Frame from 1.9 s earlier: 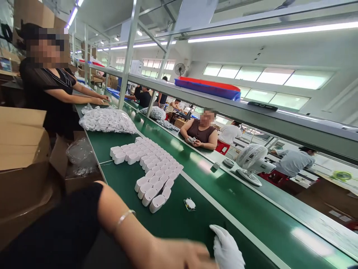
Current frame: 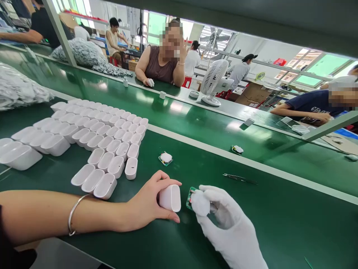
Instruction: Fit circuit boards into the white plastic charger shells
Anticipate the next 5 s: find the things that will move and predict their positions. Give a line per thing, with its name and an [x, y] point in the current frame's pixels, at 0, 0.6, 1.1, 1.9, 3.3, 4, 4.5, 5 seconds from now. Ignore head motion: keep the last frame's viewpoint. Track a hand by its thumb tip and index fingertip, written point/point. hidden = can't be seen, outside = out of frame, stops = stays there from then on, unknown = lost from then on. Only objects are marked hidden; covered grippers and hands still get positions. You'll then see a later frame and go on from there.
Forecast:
white plastic charger shell: [171, 198] [169, 206] [171, 208] [173, 200] [201, 193] [196, 151] [194, 125] [194, 125]
green circuit board with white pad: [197, 201] [182, 209] [184, 213] [175, 201] hidden hidden hidden hidden
white plastic charger shell: hidden hidden hidden hidden hidden hidden [172, 206] [169, 197]
green circuit board with white pad: [237, 149] [237, 149] [237, 149] [237, 149] [237, 149] [237, 149] [163, 122] [180, 158]
left hand: [180, 224]/[183, 188] [177, 227]/[187, 195] [177, 227]/[189, 197] [176, 209]/[184, 190] [174, 216]/[187, 202] [121, 177]/[129, 174] [171, 215]/[171, 207] [163, 207]/[174, 177]
right hand: [199, 209]/[200, 193] [194, 213]/[184, 204] [189, 212]/[185, 184] [192, 196]/[187, 198] [202, 183]/[195, 182] [205, 129]/[206, 126] [166, 123]/[163, 123] [181, 160]/[180, 150]

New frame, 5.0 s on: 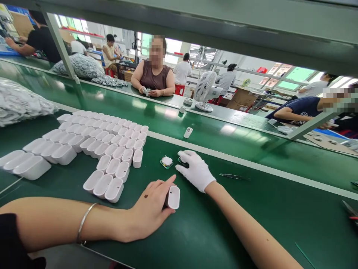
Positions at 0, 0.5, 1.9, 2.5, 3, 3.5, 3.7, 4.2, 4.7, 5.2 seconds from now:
white plastic charger shell: [173, 197] [173, 195] [170, 195] [176, 198] [172, 192] [175, 194] [173, 188] stops
green circuit board with white pad: [182, 159] [190, 170] [177, 196] [179, 198] [172, 190] [174, 192] [172, 186] stops
black tweezers: [233, 176] [233, 176] [233, 176] [233, 176] [233, 176] [228, 173] [203, 174] [191, 182] stops
left hand: [168, 207]/[176, 178] [170, 206]/[177, 185] [162, 196]/[179, 183] [176, 207]/[181, 183] [173, 203]/[180, 182] [170, 198]/[176, 177] [168, 193]/[174, 174] [168, 191]/[174, 179] stops
right hand: [181, 163]/[180, 154] [190, 176]/[193, 163] [181, 201]/[173, 195] [173, 191]/[172, 197] [175, 189]/[172, 193] [232, 173]/[228, 173] [209, 176]/[207, 176] [204, 182]/[199, 182] [206, 183]/[196, 184] [212, 180]/[202, 183]

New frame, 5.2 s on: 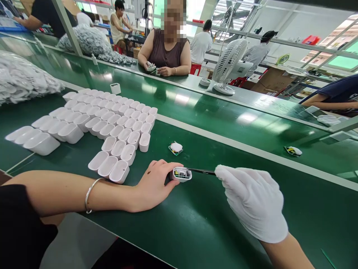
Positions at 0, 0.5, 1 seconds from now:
black tweezers: [204, 172] [203, 171] [213, 160]
right hand: [231, 172]/[216, 175] [232, 171]/[218, 177] [232, 166]/[223, 165]

